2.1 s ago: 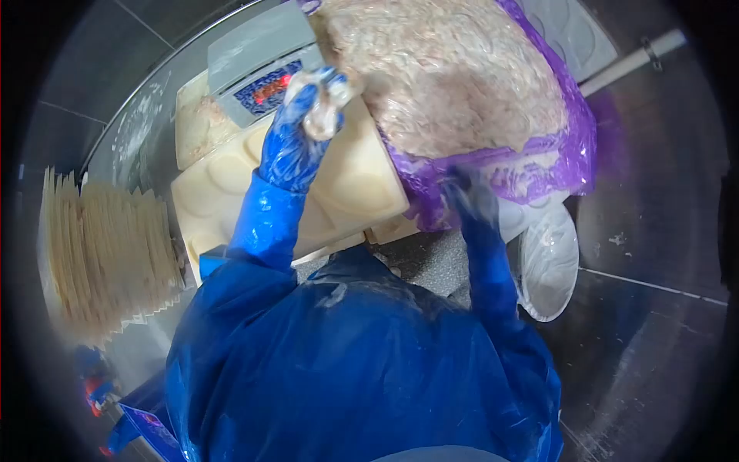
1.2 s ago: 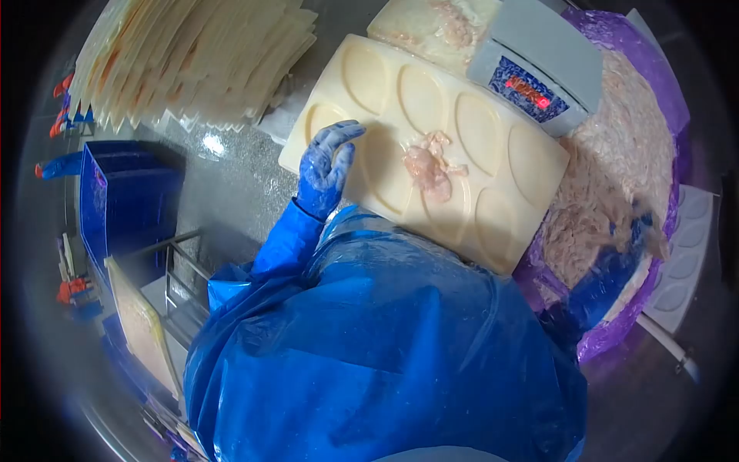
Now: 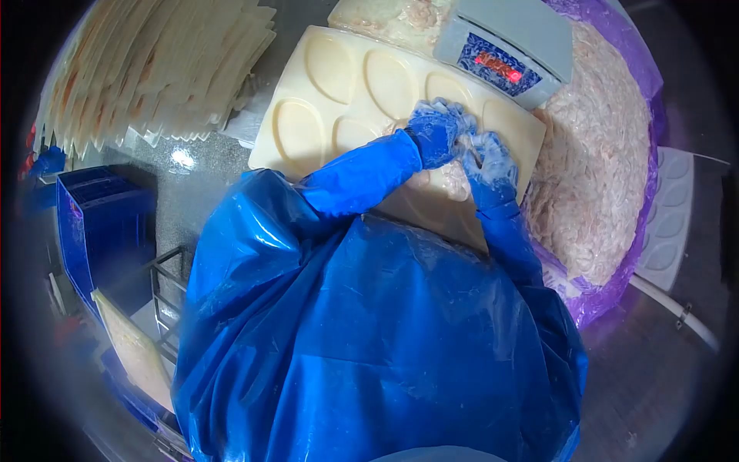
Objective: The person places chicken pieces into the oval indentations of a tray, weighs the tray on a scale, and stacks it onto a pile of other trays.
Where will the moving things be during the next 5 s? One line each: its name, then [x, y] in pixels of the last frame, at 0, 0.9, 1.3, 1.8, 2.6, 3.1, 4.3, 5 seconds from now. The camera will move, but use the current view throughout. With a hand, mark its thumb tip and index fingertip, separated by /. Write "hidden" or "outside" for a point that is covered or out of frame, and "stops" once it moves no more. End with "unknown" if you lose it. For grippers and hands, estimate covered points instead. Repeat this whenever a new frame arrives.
raw chicken piece: [461, 148] [460, 141] [440, 129] [411, 119] [322, 67] [325, 65] stops
left hand: [459, 148]/[472, 129] [465, 143]/[463, 128] [439, 120]/[438, 109] [398, 114]/[406, 99] [298, 75]/[313, 65] [306, 70]/[321, 62] [340, 80]/[341, 67] [369, 84]/[364, 48]
right hand: [469, 153]/[476, 146] [461, 147]/[467, 133] [447, 142]/[450, 128] [423, 129]/[422, 121] [349, 69]/[335, 63] [348, 87]/[343, 80] [374, 122]/[370, 106] [594, 180]/[594, 168]

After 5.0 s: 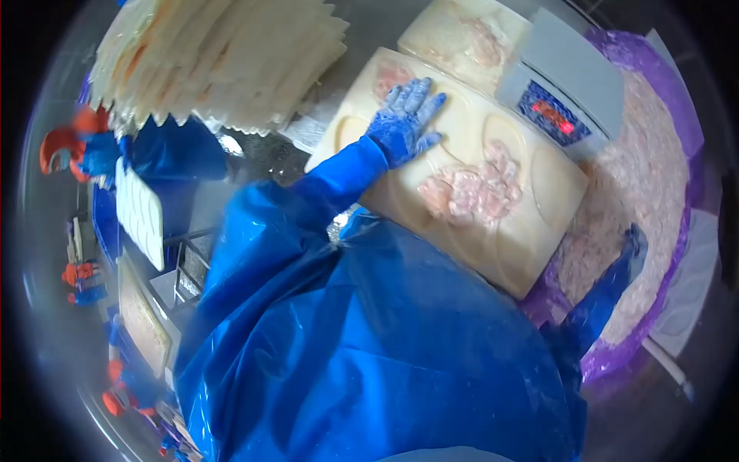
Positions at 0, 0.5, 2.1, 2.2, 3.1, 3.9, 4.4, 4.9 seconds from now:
raw chicken piece: [471, 194] [471, 194] [531, 196] [508, 190] [384, 168] [367, 172] [367, 161] [359, 227]
left hand: [432, 116]/[432, 81] [455, 186]/[455, 172] [509, 200]/[521, 183] [487, 201]/[495, 179] [384, 160]/[364, 158] [382, 172]/[347, 172] [376, 163]/[349, 158] [359, 221]/[353, 214]
right hand: [625, 238]/[628, 226] [512, 180]/[516, 169] [532, 168]/[537, 156] [517, 161]/[520, 148] [388, 168]/[374, 152] [370, 174]/[354, 168] [371, 159]/[360, 149] [366, 210]/[354, 207]

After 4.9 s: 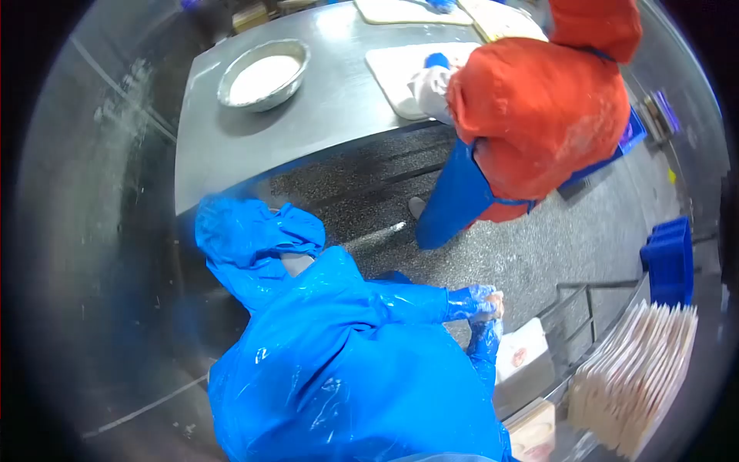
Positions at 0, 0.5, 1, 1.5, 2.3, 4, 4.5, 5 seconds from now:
raw chicken piece: [494, 305] [496, 329] [481, 323] [507, 397] [504, 392] stops
raw chicken piece: hidden hidden hidden hidden [439, 379] [416, 434] [419, 437] [424, 434]
left hand: [496, 307]/[499, 305] [509, 312]/[508, 314] [502, 294]/[505, 305] [510, 377]/[512, 387] [461, 386]/[471, 409] [434, 421]/[434, 437] [432, 423]/[431, 441] [451, 416]/[452, 423]
right hand: [491, 310]/[493, 302] [495, 332]/[496, 324] [470, 345]/[478, 349] [481, 382]/[488, 389] [422, 390]/[428, 395] [384, 444]/[395, 452] [400, 419]/[420, 434] [377, 428]/[381, 442]

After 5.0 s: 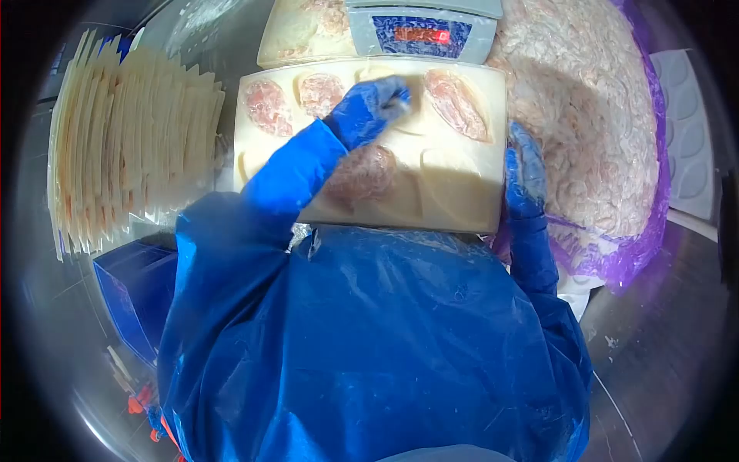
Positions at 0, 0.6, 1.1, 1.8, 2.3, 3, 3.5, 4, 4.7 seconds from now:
raw chicken piece: [356, 185] [356, 185] [356, 185] [356, 185] [356, 185] [356, 185] [356, 185] [343, 183] [411, 148]
raw chicken piece: [372, 164] [372, 164] [353, 152] [376, 101] [388, 99] stops
left hand: [403, 107]/[406, 95] [340, 132]/[344, 106] [339, 173]/[330, 146] [381, 160]/[386, 119] [371, 98]/[387, 84] [349, 104]/[350, 71] [313, 184]/[309, 159] [335, 178]/[332, 160] [379, 160]/[387, 140]
right hand: [503, 150]/[509, 124] [473, 165]/[471, 126] [373, 170]/[374, 146] [443, 74]/[432, 57] [411, 124]/[400, 116] [416, 150]/[410, 110] [422, 161]/[408, 137] [342, 181]/[343, 161] [444, 157]/[435, 142]

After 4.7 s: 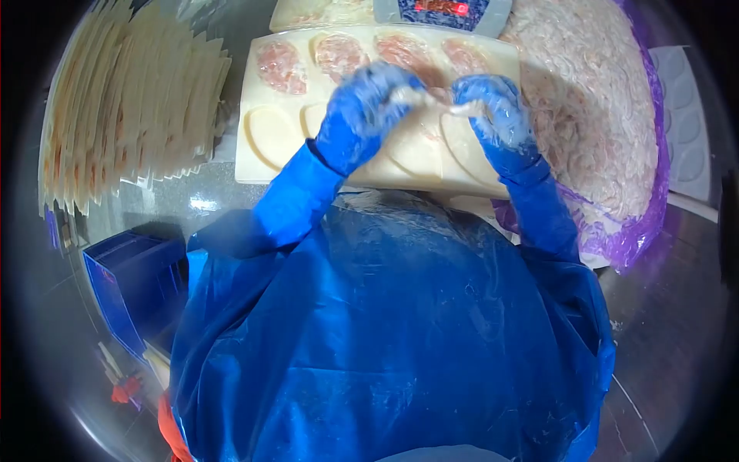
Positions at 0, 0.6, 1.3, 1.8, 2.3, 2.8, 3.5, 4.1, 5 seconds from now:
raw chicken piece: [435, 102] [477, 157] [473, 150] stops
raw chicken piece: hidden hidden hidden hidden hidden hidden [592, 208] [403, 142] [417, 142]
left hand: [409, 105]/[416, 86] [461, 135]/[482, 127] [454, 153]/[466, 146] [417, 167]/[434, 154] [488, 124]/[496, 82] [484, 178]/[518, 144] [318, 121]/[296, 92] [369, 110]/[377, 94] [377, 131]/[394, 127]
right hand: [470, 110]/[463, 93] [498, 170]/[490, 157] [490, 157]/[489, 146] [500, 188]/[491, 172] [489, 175]/[495, 146] [605, 208]/[609, 208] [602, 210]/[605, 195] [404, 134]/[399, 119] [441, 141]/[433, 131]

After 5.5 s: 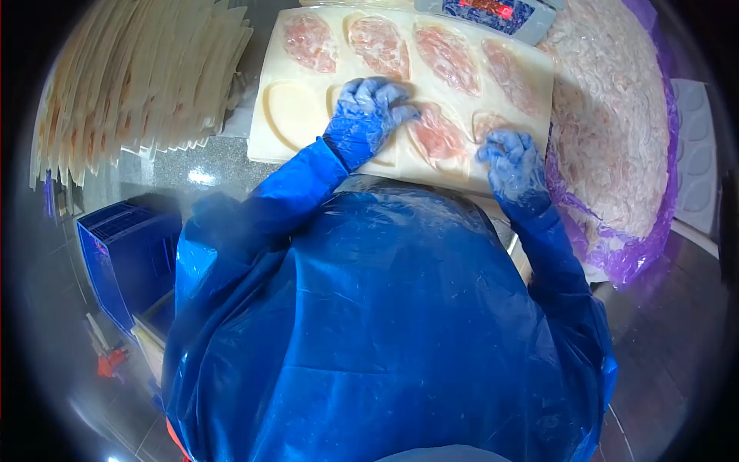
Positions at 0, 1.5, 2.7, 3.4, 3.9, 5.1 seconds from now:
left hand: [398, 118]/[418, 113] [508, 212]/[540, 171] [444, 189]/[458, 173] [450, 174]/[456, 160] [489, 179]/[485, 120] [477, 103]/[473, 60]
right hand: [484, 166]/[475, 155] [560, 227]/[569, 217] [476, 178]/[469, 158] [545, 188]/[548, 187] [594, 210]/[594, 202] [489, 80]/[476, 67]

